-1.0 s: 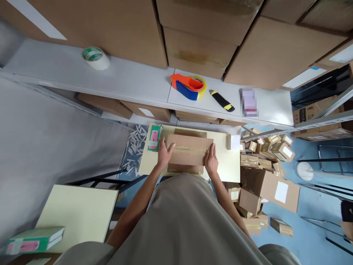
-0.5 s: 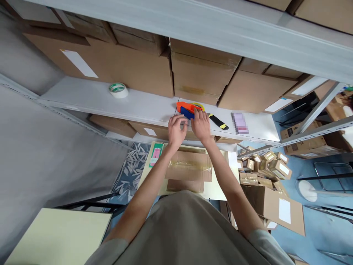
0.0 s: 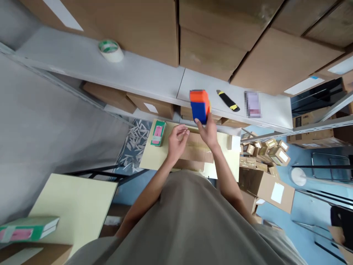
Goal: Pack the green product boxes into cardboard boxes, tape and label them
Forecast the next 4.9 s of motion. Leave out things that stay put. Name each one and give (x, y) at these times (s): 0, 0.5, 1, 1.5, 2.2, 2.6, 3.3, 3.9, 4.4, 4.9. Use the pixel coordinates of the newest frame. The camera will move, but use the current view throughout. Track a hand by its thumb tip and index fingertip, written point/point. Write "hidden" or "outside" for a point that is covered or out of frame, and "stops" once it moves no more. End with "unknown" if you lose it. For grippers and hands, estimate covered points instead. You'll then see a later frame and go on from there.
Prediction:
orange and blue tape dispenser: (200, 106) (197, 143) (193, 159) (192, 162) (200, 157) (198, 146) (198, 146) (229, 151) (232, 153) (224, 157)
left hand: (188, 131)/(186, 127) (193, 158)/(191, 157) (186, 143)/(186, 145) (187, 151)/(186, 149) (167, 140)/(166, 143) (165, 138)/(163, 143) (176, 137)/(175, 130) (184, 138)/(183, 131) (185, 139)/(182, 131) (187, 139)/(183, 130)
right hand: (195, 117)/(199, 115) (193, 152)/(193, 151) (190, 173)/(191, 163) (192, 174)/(193, 166) (197, 160)/(204, 162) (195, 151)/(204, 151) (195, 152)/(203, 152) (226, 155)/(232, 157) (223, 157)/(231, 159) (218, 159)/(222, 159)

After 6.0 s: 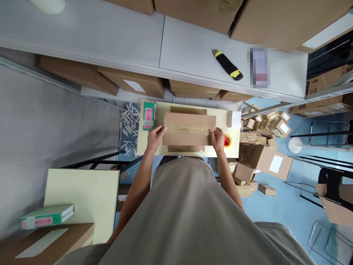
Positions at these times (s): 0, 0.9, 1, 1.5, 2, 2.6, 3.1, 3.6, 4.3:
brown cardboard shipping box: (188, 130) (188, 135) (189, 134) (189, 130) (191, 131) (189, 130) (189, 129) (190, 131) (103, 209)
left hand: (167, 126)/(166, 124) (162, 129)/(165, 129) (162, 125)/(165, 124) (164, 131)/(161, 127) (178, 141)/(163, 121) (152, 135)/(153, 132) (161, 134)/(154, 127) (162, 144)/(157, 136) (84, 239)/(88, 235)
right hand: (213, 129)/(211, 131) (215, 135)/(209, 136) (218, 132)/(210, 133) (212, 136)/(211, 133) (206, 138)/(215, 126) (222, 137)/(223, 140) (221, 137)/(222, 139) (213, 142)/(213, 138) (140, 198)/(151, 194)

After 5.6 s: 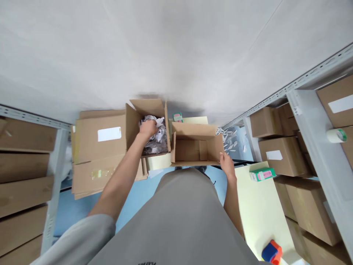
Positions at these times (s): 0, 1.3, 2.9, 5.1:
brown cardboard shipping box: (196, 146) (195, 144) (206, 151) (327, 249)
green and pink product box: (263, 174) (263, 174) (263, 174) (277, 172)
right hand: (221, 153)/(218, 154) (220, 150)/(218, 150) (224, 164)/(221, 163) (321, 262)/(310, 249)

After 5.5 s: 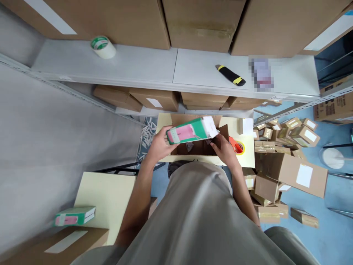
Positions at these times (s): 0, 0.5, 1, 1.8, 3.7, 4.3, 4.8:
brown cardboard shipping box: (196, 140) (196, 140) (196, 140) (197, 138) (73, 233) stops
green and pink product box: (190, 131) (199, 137) (200, 136) (109, 200) stops
crumpled paper ball: hidden hidden hidden hidden hidden outside (70, 235)
left hand: (178, 142)/(174, 127) (184, 145)/(190, 137) (187, 145)/(192, 132) (184, 146)/(176, 135) unknown
right hand: (211, 143)/(215, 131) (215, 140)/(209, 131) (218, 140)/(213, 130) (210, 148)/(217, 134) (91, 200)/(106, 193) (95, 197)/(105, 190) (94, 198)/(105, 188)

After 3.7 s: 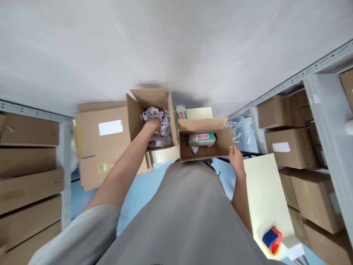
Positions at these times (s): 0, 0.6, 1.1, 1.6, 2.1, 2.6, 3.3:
crumpled paper ball: hidden (168, 128) (199, 136) (199, 136) (199, 136) (199, 136) hidden

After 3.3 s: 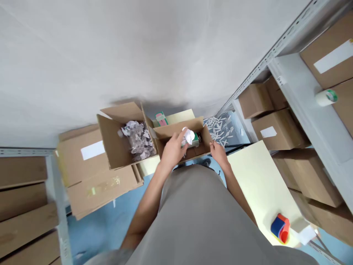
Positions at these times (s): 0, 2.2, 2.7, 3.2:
brown cardboard shipping box: (183, 141) (288, 187) (282, 185) (281, 195)
crumpled paper ball: (189, 137) (283, 182) hidden hidden
left hand: (184, 144)/(185, 132) (283, 171)/(282, 163) (281, 172)/(273, 166) (286, 184)/(278, 175)
right hand: (210, 143)/(209, 142) (286, 205)/(302, 201) (288, 204)/(292, 207) (282, 221)/(278, 218)

